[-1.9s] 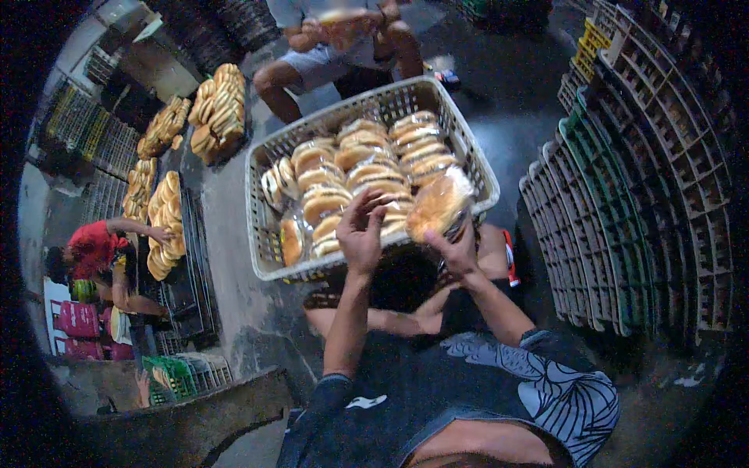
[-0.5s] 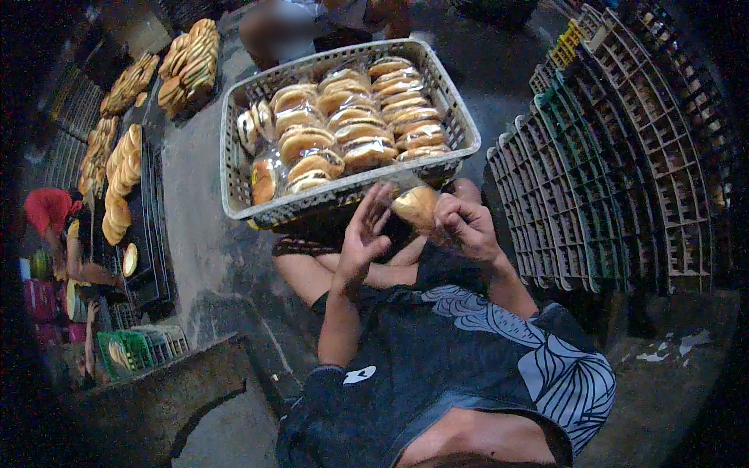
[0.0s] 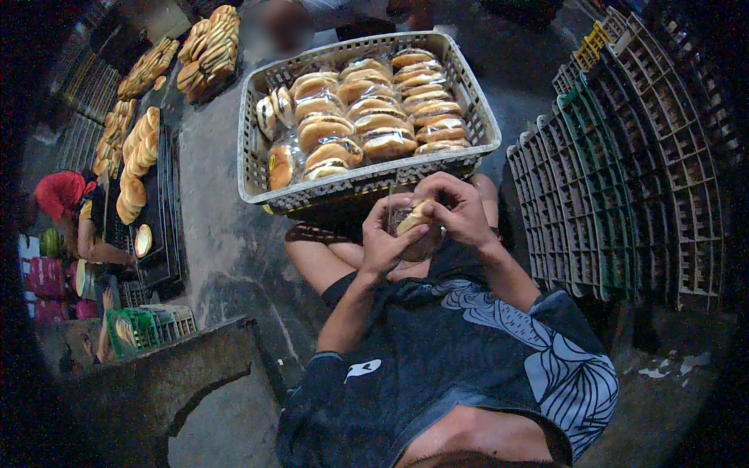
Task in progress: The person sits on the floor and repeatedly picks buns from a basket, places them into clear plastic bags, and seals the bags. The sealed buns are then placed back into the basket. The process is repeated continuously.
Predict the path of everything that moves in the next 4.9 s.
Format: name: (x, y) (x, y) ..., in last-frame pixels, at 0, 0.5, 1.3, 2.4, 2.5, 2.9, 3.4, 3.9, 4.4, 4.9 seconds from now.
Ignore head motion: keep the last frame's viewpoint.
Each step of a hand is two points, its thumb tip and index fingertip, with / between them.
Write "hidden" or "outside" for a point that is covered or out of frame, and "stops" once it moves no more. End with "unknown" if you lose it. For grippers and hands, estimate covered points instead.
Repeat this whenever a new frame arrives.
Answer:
bun in clear plastic bag: (415, 228) (444, 245) (421, 263) (423, 216) (423, 217) (402, 133) (382, 155) stops
bun in clear plastic bag: (387, 143) (387, 143) (387, 143) (387, 143) (387, 143) (398, 147) (411, 152) (424, 158) (433, 231) (415, 244)
left hand: (423, 226)/(409, 196) (419, 212)/(411, 199) (420, 253)/(415, 244) (418, 213)/(413, 203) (413, 212)/(411, 202) (376, 112)/(374, 112) (393, 142)/(396, 128) (399, 164)/(414, 149) (426, 242)/(406, 192) (418, 222)/(410, 194)
right hand: (423, 197)/(422, 186) (426, 198)/(428, 196) (484, 198)/(493, 199) (414, 201)/(412, 196) (409, 204)/(409, 200) (428, 172)/(426, 162) (466, 220)/(455, 223) (472, 170)/(437, 173) (465, 194)/(460, 198) (428, 203)/(426, 202)

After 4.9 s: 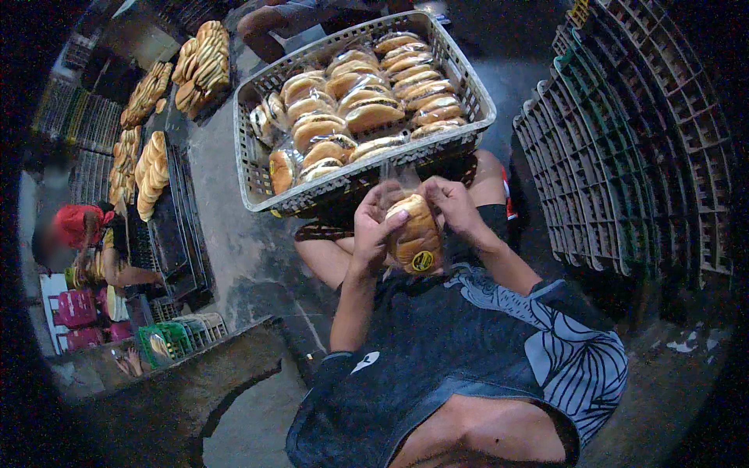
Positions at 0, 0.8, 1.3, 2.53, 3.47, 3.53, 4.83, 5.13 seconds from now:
bun in clear plastic bag: (413, 234) (444, 240) (448, 246) (412, 203) (386, 142) (396, 137) (377, 130) (377, 130)
bun in clear plastic bag: (374, 115) (374, 115) (374, 115) (374, 115) (359, 107) (367, 99) (406, 242) (407, 236)
left hand: (407, 214)/(399, 185) (430, 206)/(427, 193) (447, 234)/(445, 225) (404, 205)/(394, 190) (389, 127)/(383, 131) (379, 127)/(376, 127) (384, 205)/(390, 203) (398, 201)/(396, 197)
right hand: (419, 192)/(418, 190) (433, 206)/(433, 199) (473, 209)/(476, 205) (396, 182)/(395, 173) (392, 106)/(389, 86) (394, 110)/(392, 87) (395, 196)/(394, 196) (401, 195)/(401, 192)

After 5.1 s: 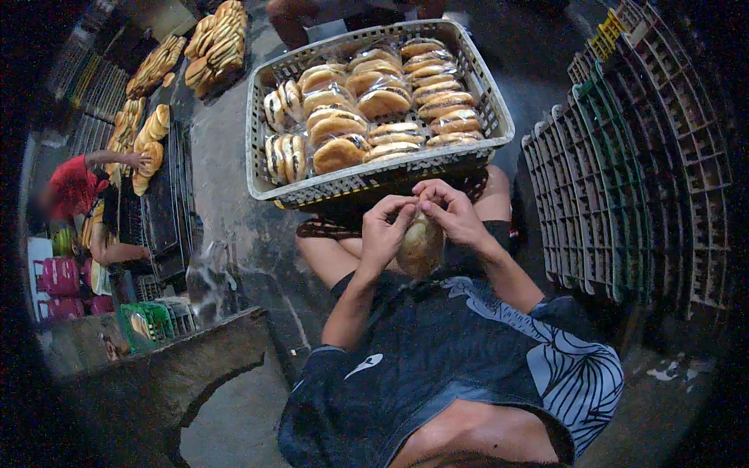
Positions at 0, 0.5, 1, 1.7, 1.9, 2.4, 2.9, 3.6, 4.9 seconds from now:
bun in clear plastic bag: (420, 243) (427, 239) (439, 254) (423, 220) (412, 215) (438, 198) (397, 131) (385, 126) (397, 117)
bun in clear plastic bag: (384, 102) (384, 102) (384, 102) (384, 102) (384, 102) (384, 102) (384, 102) (377, 104) (415, 237)
left hand: (416, 208)/(414, 204) (424, 219)/(420, 209) (443, 229)/(442, 223) (402, 198)/(401, 196) (388, 195)/(392, 194) (423, 197)/(421, 191) (362, 110)/(369, 111) (412, 128)/(406, 125) (409, 215)/(402, 185)
right hand: (421, 202)/(419, 199) (436, 213)/(433, 206) (454, 228)/(452, 218) (505, 205)/(514, 206) (511, 222)/(518, 223) (433, 182)/(427, 175) (410, 152)/(413, 141) (393, 100)/(393, 81) (423, 192)/(417, 194)

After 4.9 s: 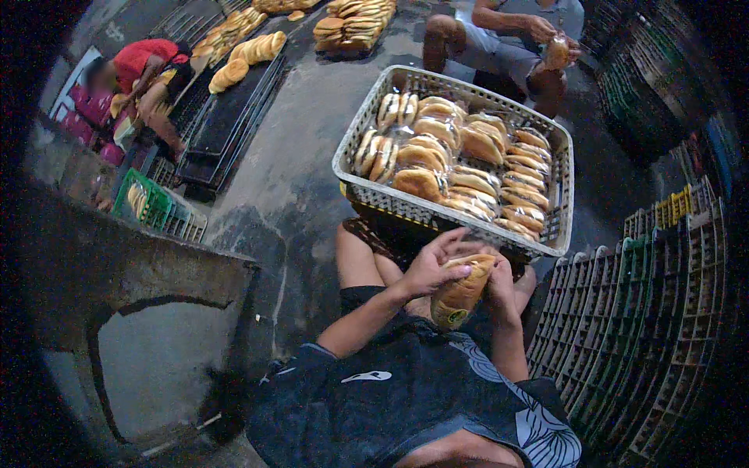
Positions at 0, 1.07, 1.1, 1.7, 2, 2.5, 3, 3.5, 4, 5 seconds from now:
bun in clear plastic bag: (460, 291) (435, 327) (435, 328) (486, 302) (461, 286) (475, 276) (513, 153) (490, 174) stops
bun in clear plastic bag: (481, 145) (481, 145) (481, 145) (481, 145) (481, 145) (481, 145) (488, 141) (495, 136) (500, 273) (478, 306)
left hand: (469, 272)/(474, 245) (451, 297)/(452, 302) (453, 297)/(453, 301) (490, 276)/(489, 275) (461, 255)/(463, 260) (487, 268)/(488, 260) (516, 155)/(512, 146) (484, 149)/(491, 136) (491, 294)/(495, 252) (499, 278)/(500, 278)
right hand: (482, 260)/(475, 258) (463, 303)/(466, 297) (461, 308)/(466, 301) (513, 320)/(516, 325) (504, 337)/(505, 341) (486, 262)/(485, 253) (524, 244)/(522, 233) (529, 297)/(519, 291) (529, 285)/(531, 280) (511, 280)/(508, 275)

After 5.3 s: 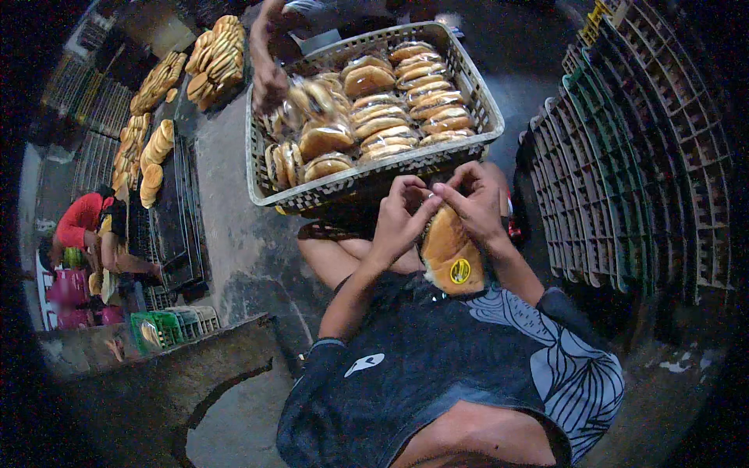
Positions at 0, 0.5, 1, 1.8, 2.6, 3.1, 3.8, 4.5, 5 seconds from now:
bun in clear plastic bag: (452, 249) (426, 264) (463, 227) (446, 214) (391, 65) hidden hidden (372, 93) (372, 93)
bun in clear plastic bag: (369, 81) (369, 81) (369, 81) (369, 81) hidden hidden (426, 212) (447, 220) (450, 220)
left hand: (435, 198)/(426, 189) (431, 224)/(431, 230) (446, 197)/(451, 200) (433, 201)/(429, 200) (363, 47)/(356, 50) (390, 76)/(390, 65) (426, 240)/(408, 198) (434, 214)/(424, 186) (449, 206)/(444, 196)
right hand: (441, 183)/(443, 179) (443, 238)/(443, 220) (501, 202)/(513, 198) (498, 199)/(491, 196) (432, 116)/(445, 107) (423, 116)/(436, 120) (463, 206)/(460, 191) (458, 187)/(451, 187) (446, 185)/(447, 180)

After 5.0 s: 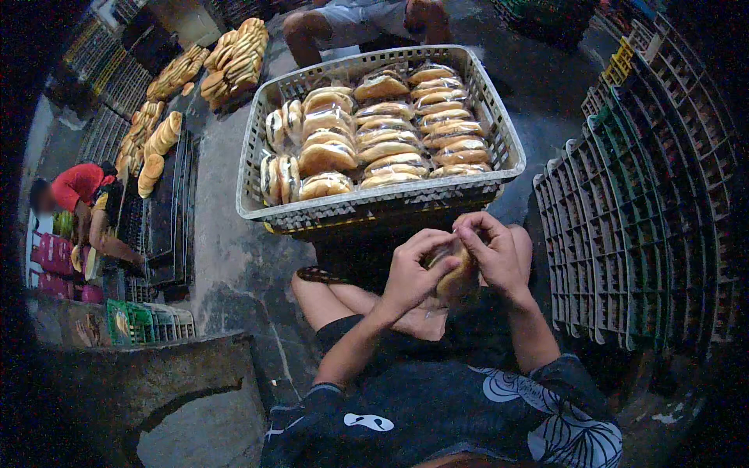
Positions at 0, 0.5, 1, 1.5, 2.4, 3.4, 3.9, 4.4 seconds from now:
bun in clear plastic bag: (456, 271) (429, 275) (492, 272) (443, 263) (414, 162) (393, 117) (384, 98) (384, 98)
bun in clear plastic bag: (382, 87) (382, 87) (382, 87) (382, 87) (382, 87) (427, 82) (439, 290) (436, 282)
left hand: (457, 254)/(452, 241) (431, 237)/(426, 237) (483, 248)/(480, 245) (416, 231)/(425, 234) (375, 138)/(385, 141) (407, 106)/(395, 83) (439, 318)/(426, 265) (429, 270)/(423, 230)
right hand: (456, 229)/(458, 223) (440, 245)/(443, 231) (503, 253)/(509, 242) (515, 290)/(519, 292) (412, 179)/(420, 163) (504, 123)/(459, 123) (464, 268)/(464, 260) (445, 246)/(438, 253)

